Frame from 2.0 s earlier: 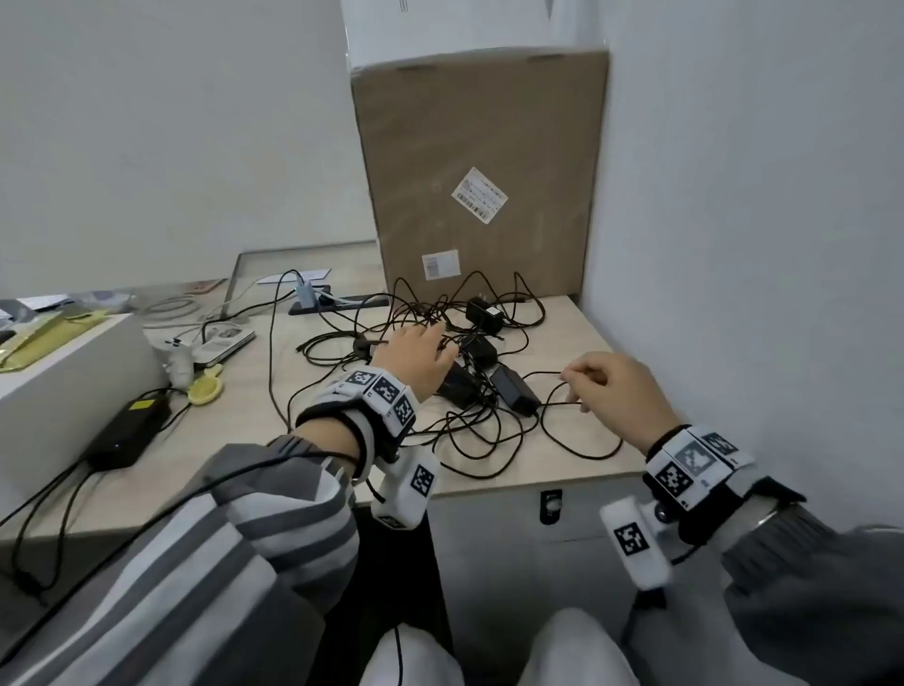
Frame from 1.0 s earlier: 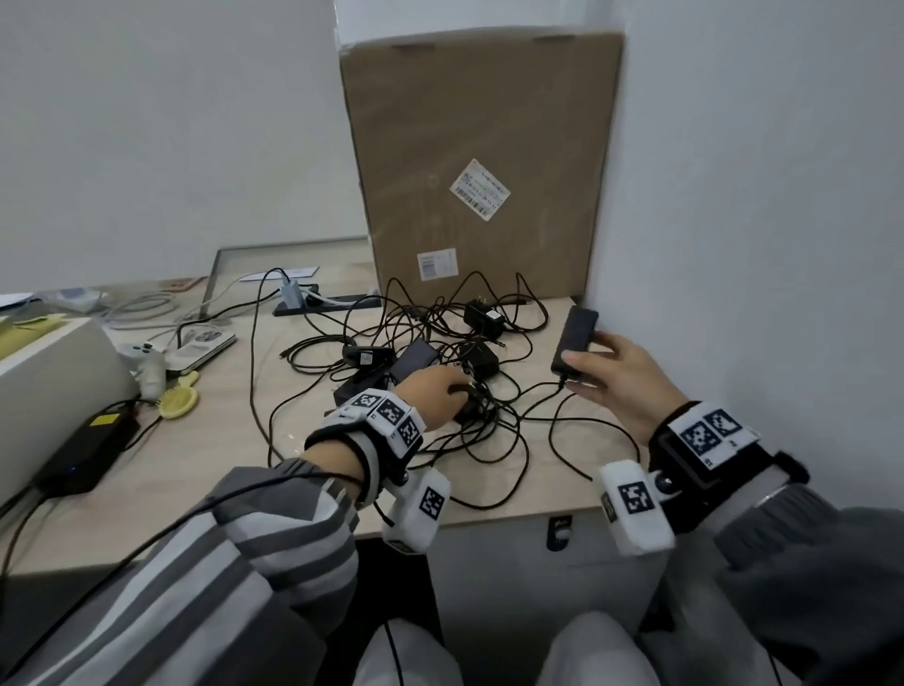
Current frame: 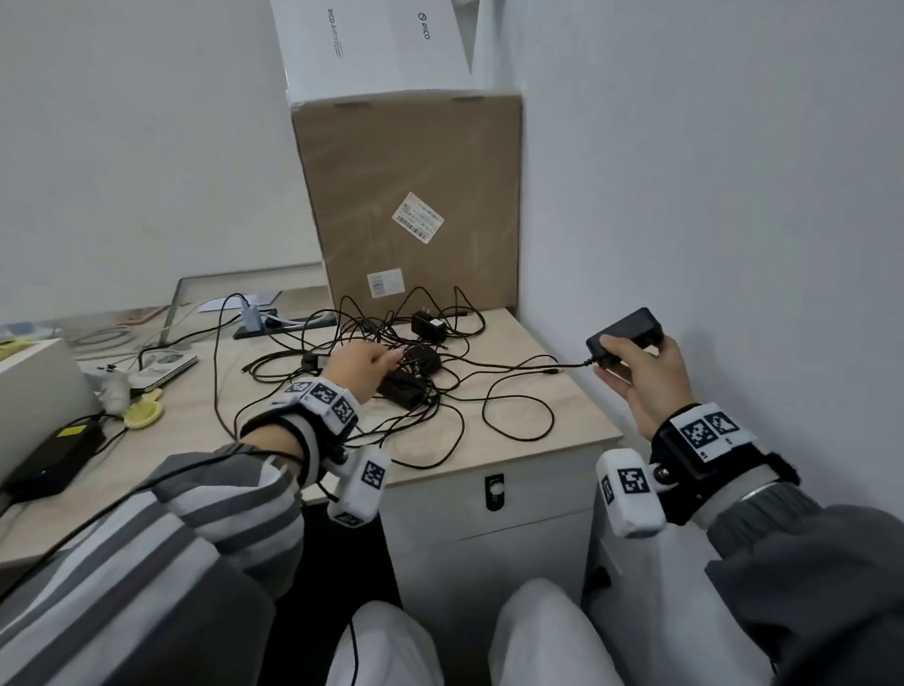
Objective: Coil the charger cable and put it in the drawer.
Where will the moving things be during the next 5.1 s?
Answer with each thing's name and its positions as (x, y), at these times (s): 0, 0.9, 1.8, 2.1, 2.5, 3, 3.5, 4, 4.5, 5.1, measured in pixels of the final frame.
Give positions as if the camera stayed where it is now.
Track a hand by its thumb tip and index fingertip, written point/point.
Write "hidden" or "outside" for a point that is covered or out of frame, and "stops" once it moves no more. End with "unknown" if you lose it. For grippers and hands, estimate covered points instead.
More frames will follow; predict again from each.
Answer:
black charger with cable: (624, 337) (540, 375) (487, 428) (498, 466) (468, 440) (472, 488) (438, 405) (456, 404) (400, 350) (417, 351)
left hand: (401, 349)/(389, 374) (545, 371)/(531, 374) (491, 428)/(482, 414) (504, 469)/(501, 450) (478, 434)/(468, 431) (471, 486)/(472, 475) (441, 393)/(445, 398) (443, 378)/(459, 392) (376, 334)/(396, 343) (395, 332)/(411, 344)
right hand: (601, 337)/(623, 328) (512, 394)/(550, 351) (526, 399)/(521, 415) (518, 414)/(529, 414) (531, 420)/(514, 424) (502, 437)/(532, 440) (470, 404)/(458, 416) (465, 424)/(434, 394) (497, 441)/(492, 460) (501, 463)/(503, 470)

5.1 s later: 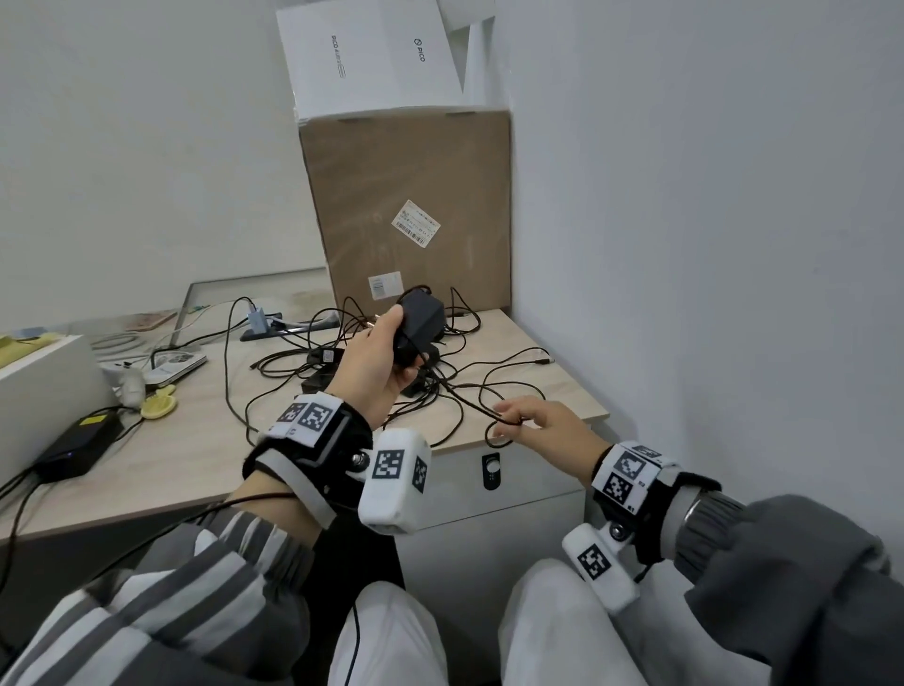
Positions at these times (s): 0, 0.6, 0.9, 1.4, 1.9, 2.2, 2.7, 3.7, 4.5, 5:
black charger with cable: (418, 325) (433, 332) (488, 422) (473, 430) (474, 370) (454, 347) (408, 287) (431, 409) (460, 343) (446, 344)
left hand: (399, 310)/(413, 322) (422, 314)/(430, 328) (500, 402)/(494, 413) (484, 410)/(463, 420) (471, 362)/(473, 366) (452, 330)/(452, 347) (392, 264)/(422, 283) (435, 389)/(425, 409) (441, 311)/(462, 338) (430, 311)/(454, 344)
right hand: (495, 430)/(497, 434) (486, 414)/(492, 438) (509, 424)/(528, 438) (494, 404)/(480, 416) (489, 399)/(498, 418) (473, 396)/(490, 418) (541, 387)/(548, 428) (505, 344)/(476, 342) (494, 394)/(466, 400) (484, 419)/(474, 416)

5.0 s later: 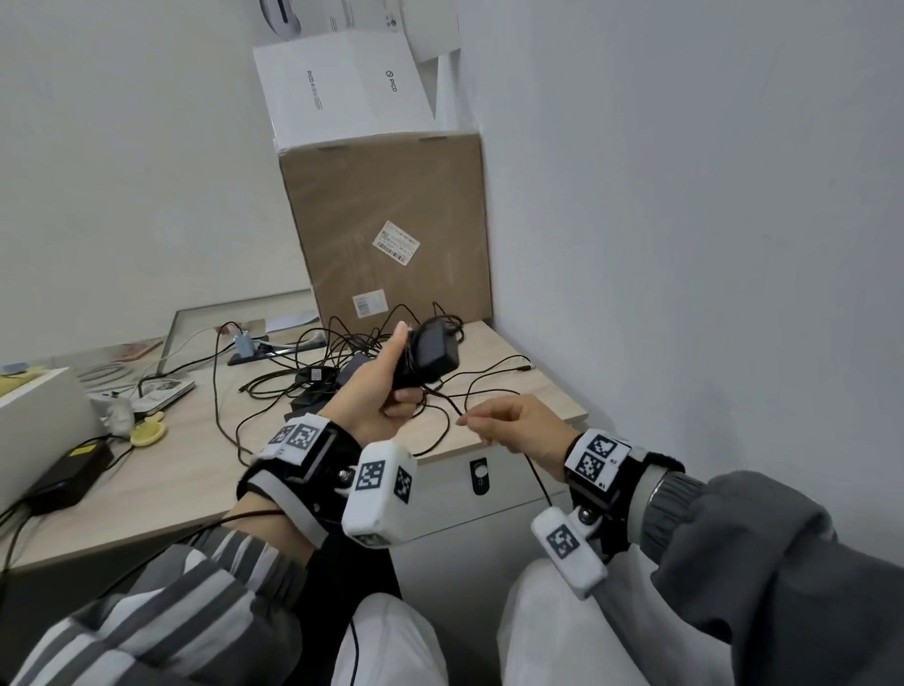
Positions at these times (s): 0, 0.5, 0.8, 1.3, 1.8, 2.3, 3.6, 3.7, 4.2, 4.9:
black charger with cable: (427, 354) (448, 436) (426, 408) (428, 375) (449, 458) (406, 382) (440, 449) (438, 448) (441, 432) (386, 449)
left hand: (411, 324)/(434, 353) (456, 400)/(438, 418) (412, 379)/(416, 409) (397, 353)/(426, 376) (464, 419)/(438, 436) (378, 363)/(404, 388) (457, 411)/(433, 421) (457, 412)/(436, 421) (456, 414)/(459, 422) (401, 432)/(396, 436)
right hand: (466, 422)/(457, 419) (465, 400)/(460, 391) (443, 400)/(438, 389) (439, 426)/(435, 433) (458, 419)/(467, 440) (439, 417)/(432, 429) (455, 442)/(439, 444) (449, 444)/(440, 449) (453, 436)/(442, 435) (471, 472)/(479, 490)

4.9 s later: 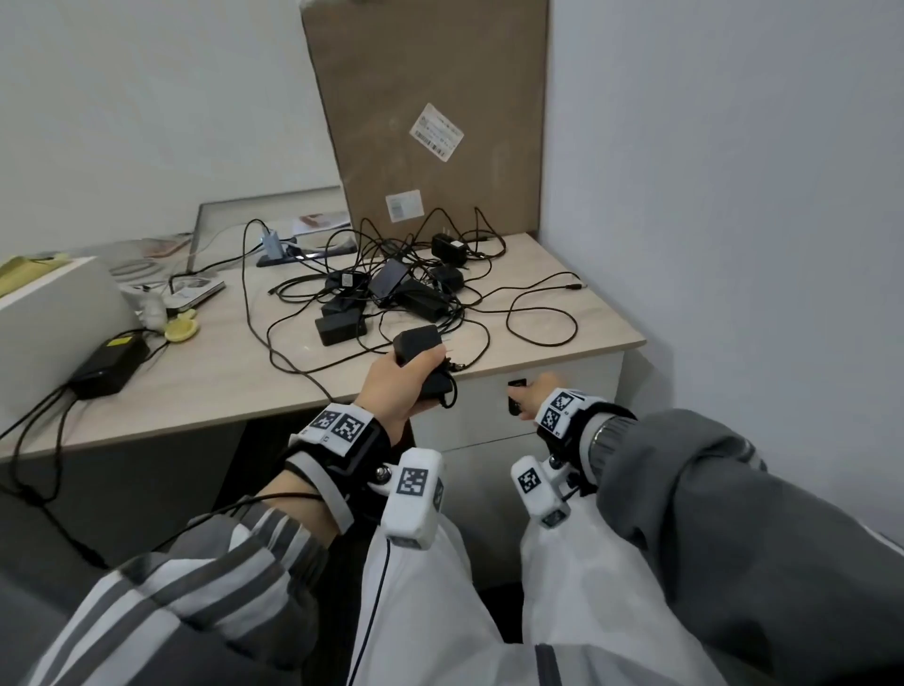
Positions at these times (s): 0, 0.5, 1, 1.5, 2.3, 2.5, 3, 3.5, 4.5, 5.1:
black charger with cable: (424, 362) (405, 378) (405, 374) (394, 375) (419, 363) (448, 358) (471, 370) (509, 400) (538, 416) (559, 421)
white desk drawer: (508, 403) (508, 403) (508, 403) (512, 401) (523, 422) (539, 447) (561, 498) (584, 564) (581, 536) (581, 536)
left hand: (441, 345)/(434, 349) (420, 360)/(415, 364) (421, 355)/(415, 360) (410, 357)/(405, 360) (434, 348)/(432, 352) (464, 339)/(462, 346) (489, 344)/(484, 355) (519, 387)/(526, 396) (546, 409)/(542, 427) (562, 417)/(563, 428)
right hand: (510, 392)/(517, 411) (515, 387)/(516, 408) (522, 389)/(518, 403) (516, 389)/(514, 410) (532, 414)/(541, 421) (529, 412)/(562, 421) (561, 440)/(584, 451) (593, 532)/(609, 546) (560, 411)/(564, 409) (578, 421)/(579, 427)

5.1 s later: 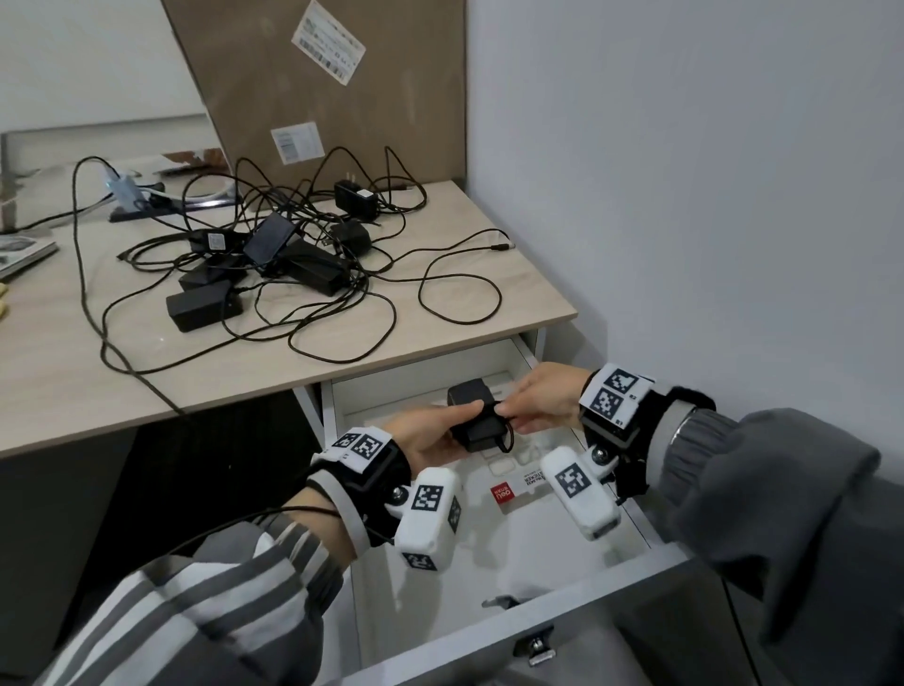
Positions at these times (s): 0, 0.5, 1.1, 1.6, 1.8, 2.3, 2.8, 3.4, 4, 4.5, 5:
black charger with cable: (477, 414) (497, 393) (490, 379) (416, 410) stops
black charger with cable: (203, 306) (203, 306) (203, 306) (203, 306) (203, 306) (216, 295) (182, 249) (185, 256) (24, 118) (194, 210) (282, 230)
left hand: (481, 410)/(485, 419) (513, 390)/(492, 404) (480, 371)/(480, 384) (457, 368)/(469, 376) (367, 310)/(384, 307) (210, 318)/(197, 296) (201, 229)/(173, 244) (211, 247)/(198, 257) (4, 91)/(10, 115) (187, 191)/(190, 209) (303, 258)/(288, 202)
right hand: (500, 414)/(502, 417) (519, 351)/(509, 354) (518, 348)/(505, 348) (474, 323)/(457, 321) (432, 297)/(415, 297) (350, 304)/(336, 308) (317, 358)/(316, 339) (403, 184)/(381, 205) (475, 236)/(473, 247) (414, 226)/(451, 192) (339, 270)/(327, 218)

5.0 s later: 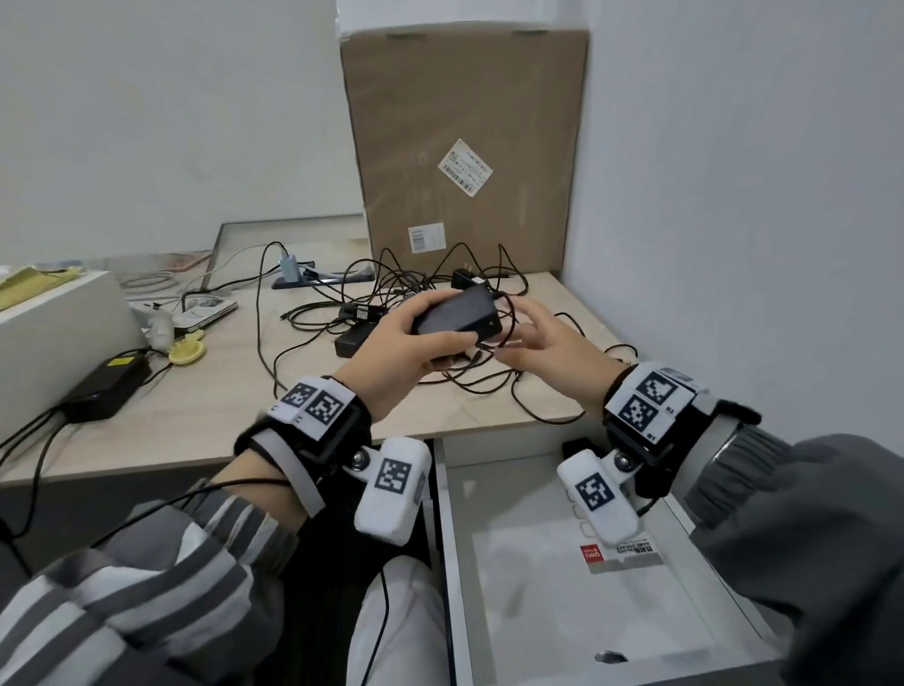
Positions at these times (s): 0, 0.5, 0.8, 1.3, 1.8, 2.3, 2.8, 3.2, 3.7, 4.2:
black charger with cable: (458, 315) (471, 339) (484, 366) (487, 354) (497, 420) (490, 399) (485, 370) (483, 362) (508, 441) (501, 448)
left hand: (474, 338)/(468, 297) (485, 366)/(471, 316) (501, 340)/(511, 347) (473, 340)/(479, 343) (512, 394)/(504, 383) (502, 389)/(484, 383) (477, 366)/(490, 359) (458, 345)/(486, 349) (506, 409)/(508, 408) (506, 412)/(502, 410)
right hand: (493, 348)/(485, 308) (505, 315)/(486, 320) (504, 349)/(483, 339) (490, 398)/(466, 353) (526, 395)/(545, 401) (513, 378)/(514, 399) (503, 395)/(477, 371) (494, 407)/(483, 414) (519, 403)/(536, 403) (501, 379)/(518, 402)

